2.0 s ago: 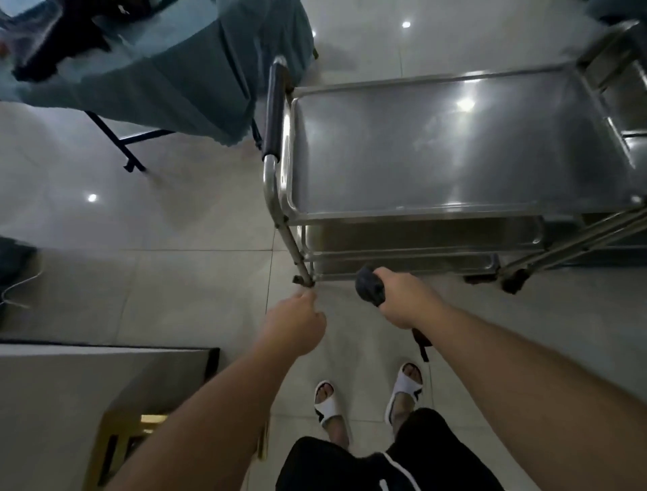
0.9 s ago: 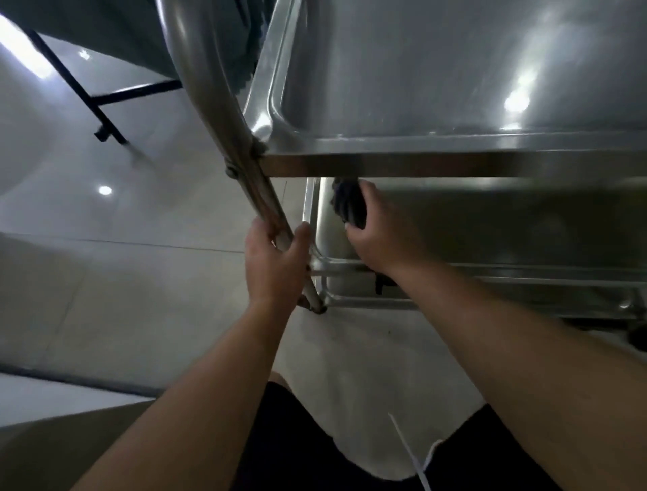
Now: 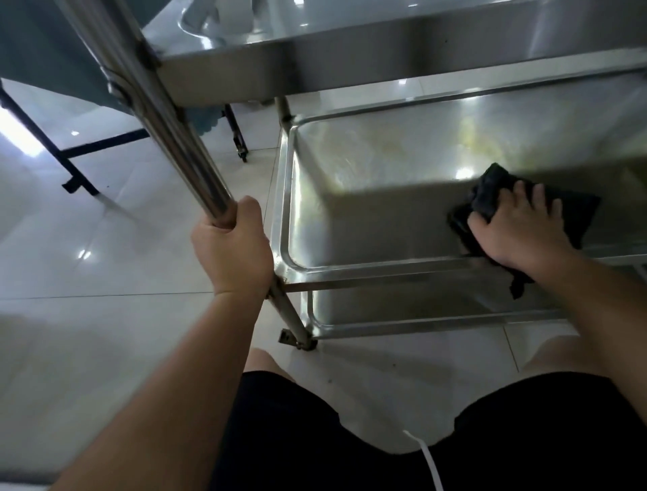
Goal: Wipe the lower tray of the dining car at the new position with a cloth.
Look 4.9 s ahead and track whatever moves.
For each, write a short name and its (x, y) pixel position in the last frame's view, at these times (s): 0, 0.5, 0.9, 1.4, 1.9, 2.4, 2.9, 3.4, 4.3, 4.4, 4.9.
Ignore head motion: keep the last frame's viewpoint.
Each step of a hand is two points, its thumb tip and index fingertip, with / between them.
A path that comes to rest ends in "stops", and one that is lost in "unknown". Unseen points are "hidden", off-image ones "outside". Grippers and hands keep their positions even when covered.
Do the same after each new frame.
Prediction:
dark cleaning cloth: (521, 202) (311, 203) (511, 177) (307, 188) (323, 190) (320, 234) (399, 224) (552, 208) outside outside (607, 172)
left hand: (248, 208)/(241, 234) (247, 209)/(242, 235) (249, 210)/(241, 235) (248, 209)/(244, 236) (249, 212)/(241, 239) (244, 212)/(247, 230) (309, 286)/(289, 289) (487, 223)/(470, 194) (553, 231)/(505, 196) stops
right hand: (474, 210)/(502, 195) (272, 232)/(275, 201) (469, 173)/(495, 162) (269, 205)/(275, 181) (289, 208)/(292, 185) (289, 272)/(283, 233) (374, 260)/(363, 221) (525, 230)/(505, 194) outside outside (583, 197)/(559, 166)

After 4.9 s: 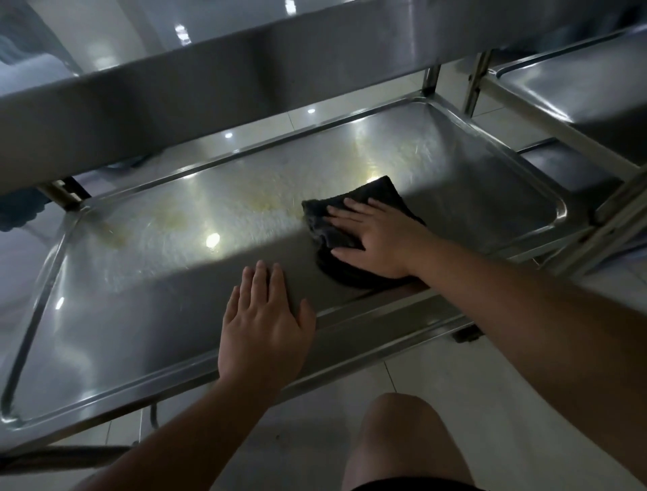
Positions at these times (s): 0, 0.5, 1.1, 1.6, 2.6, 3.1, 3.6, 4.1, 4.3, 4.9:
dark cleaning cloth: (356, 218) (441, 174) (449, 168) (406, 249) (478, 246) (262, 315) (92, 362) (262, 316) (262, 316) (206, 387)
left hand: (305, 297)/(273, 259) (304, 294)/(272, 260) (306, 293)/(273, 260) (305, 296)/(272, 261) (303, 295)/(275, 261) (131, 337)/(136, 317) (17, 378)/(21, 351) (77, 398)/(78, 352) (98, 402)/(91, 356) (25, 485)/(49, 412)
right hand: (331, 251)/(324, 215) (389, 177)/(423, 163) (422, 184)/(430, 156) (370, 271)/(380, 232) (433, 252)/(466, 225) (215, 365)/(244, 300) (37, 454)/(18, 402) (256, 378)/(242, 322) (257, 376)/(252, 324) (219, 398)/(219, 394)

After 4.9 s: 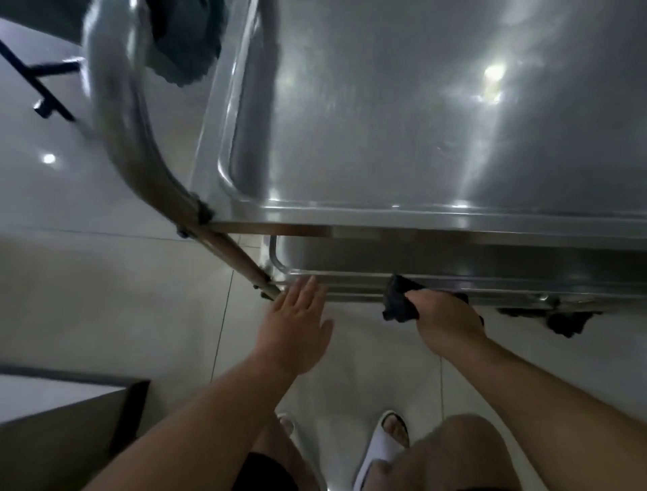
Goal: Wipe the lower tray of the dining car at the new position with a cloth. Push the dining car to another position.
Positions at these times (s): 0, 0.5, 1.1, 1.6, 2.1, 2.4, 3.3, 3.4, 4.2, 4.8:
dark cleaning cloth: (404, 298) outside outside outside outside outside outside outside outside outside
left hand: (332, 314)/(322, 278) (109, 465)/(120, 379) unknown
right hand: (419, 308)/(408, 303) outside/(306, 479) outside outside outside outside outside outside outside outside

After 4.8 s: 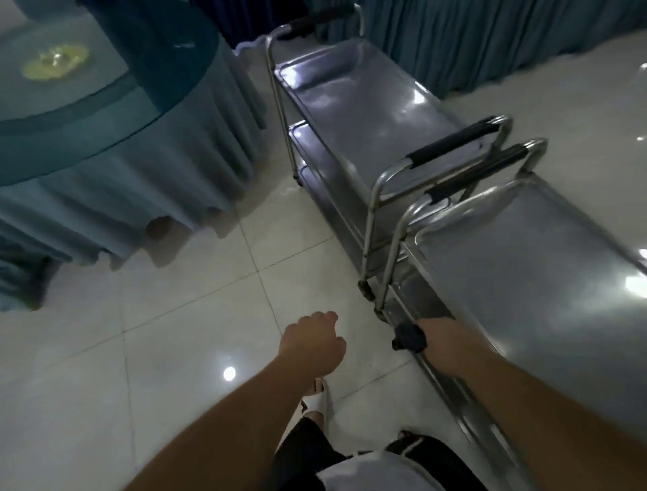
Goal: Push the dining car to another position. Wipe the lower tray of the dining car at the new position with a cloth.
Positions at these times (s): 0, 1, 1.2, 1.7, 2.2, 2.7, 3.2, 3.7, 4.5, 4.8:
dark cleaning cloth: (409, 338) (415, 321) (410, 311) (428, 283) (416, 287) (479, 310) (478, 308) (447, 266) (419, 296) (435, 317)
left hand: (338, 335)/(333, 316) (364, 290)/(369, 281) (372, 285)/(376, 275) (404, 268)/(401, 267) (403, 266)/(396, 271) (402, 266)/(393, 269) (402, 266)/(395, 268) (401, 265)/(394, 268) (400, 266)/(399, 268) (389, 278)/(383, 274)
right hand: (429, 342)/(424, 337) (414, 327)/(413, 322) (408, 316)/(409, 315) (422, 292)/(432, 285) (400, 282)/(409, 272) (465, 295)/(484, 294) (463, 302)/(486, 299) (432, 259)/(449, 252) (405, 294)/(419, 282) (420, 312)/(436, 302)

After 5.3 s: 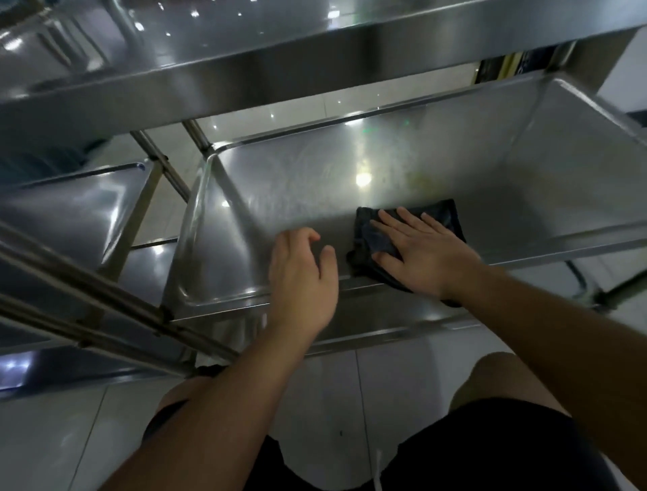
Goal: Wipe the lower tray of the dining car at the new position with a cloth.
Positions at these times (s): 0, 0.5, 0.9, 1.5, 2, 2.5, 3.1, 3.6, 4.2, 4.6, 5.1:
dark cleaning cloth: (399, 235) (538, 212) (620, 197) outside (631, 148) (613, 153) (432, 171) (415, 168) (499, 183) (422, 219) (611, 186)
left hand: (325, 246)/(317, 241) (415, 253)/(394, 236) (511, 262)/(491, 221) (518, 271)/(491, 225) (516, 275)/(490, 228) (514, 277)/(487, 230) (474, 257)/(460, 228) (336, 232)/(310, 218) (334, 234)/(308, 219) (331, 233)/(312, 233) (416, 230)/(397, 203)
right hand: (376, 250)/(372, 214) (510, 213)/(508, 182) (587, 190)/(593, 164) (611, 172)/(626, 151) (597, 140)/(610, 120) (580, 153)/(579, 132) (413, 183)/(405, 161) (388, 168)/(395, 153) (465, 179)/(479, 159) (399, 229)/(394, 198) (578, 183)/(583, 158)

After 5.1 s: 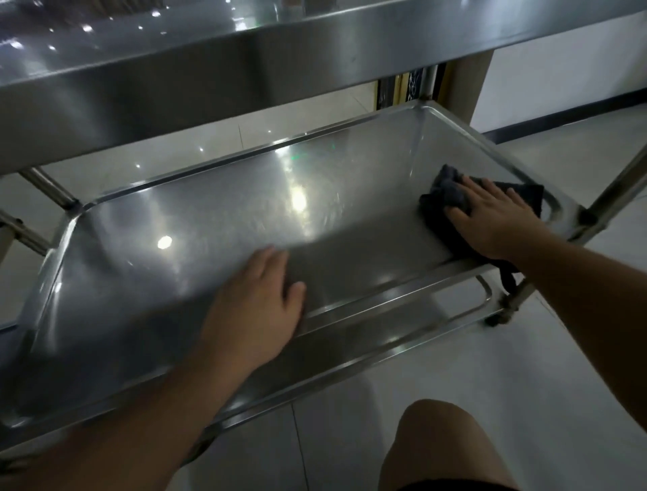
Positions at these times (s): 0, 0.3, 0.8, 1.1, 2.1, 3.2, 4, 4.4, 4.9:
dark cleaning cloth: (475, 205) (515, 188) (388, 167) (305, 211) (161, 336) (183, 422) (164, 416) (277, 346) (209, 355)
left hand: (296, 277)/(279, 247) (360, 270)/(341, 233) (369, 270)/(345, 234) (351, 263)/(337, 255) (82, 354)/(92, 328) (49, 477)/(46, 445) (119, 430)/(109, 437) (122, 434)/(114, 445) (119, 438)/(111, 450)
right hand: (447, 205)/(451, 179) (492, 182)/(505, 161) (359, 172)/(366, 152) (294, 239)/(281, 207) (136, 406)/(148, 316) (190, 432)/(183, 436) (145, 450)/(137, 423) (250, 363)/(266, 328) (187, 378)/(190, 348)

